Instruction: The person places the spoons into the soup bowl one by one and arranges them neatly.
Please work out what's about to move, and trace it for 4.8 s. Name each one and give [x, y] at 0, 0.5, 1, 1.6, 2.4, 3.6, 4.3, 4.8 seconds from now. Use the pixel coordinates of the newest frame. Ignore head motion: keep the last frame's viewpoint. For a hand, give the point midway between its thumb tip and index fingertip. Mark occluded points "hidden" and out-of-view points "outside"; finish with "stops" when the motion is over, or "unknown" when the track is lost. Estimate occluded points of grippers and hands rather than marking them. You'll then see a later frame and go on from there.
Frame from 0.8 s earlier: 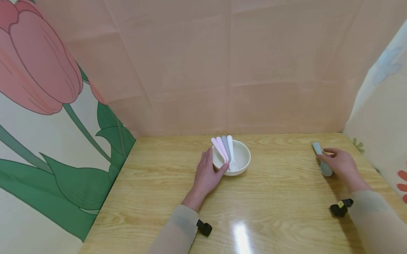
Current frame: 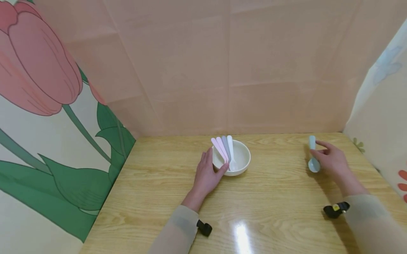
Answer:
light blue spoon: [313, 155] [301, 150] [291, 151] [276, 149] [254, 147] [239, 150] [235, 152] [234, 152]
right hand: [322, 145] [310, 140] [300, 138] [287, 137] [267, 133] [247, 137] [244, 140] [244, 140]

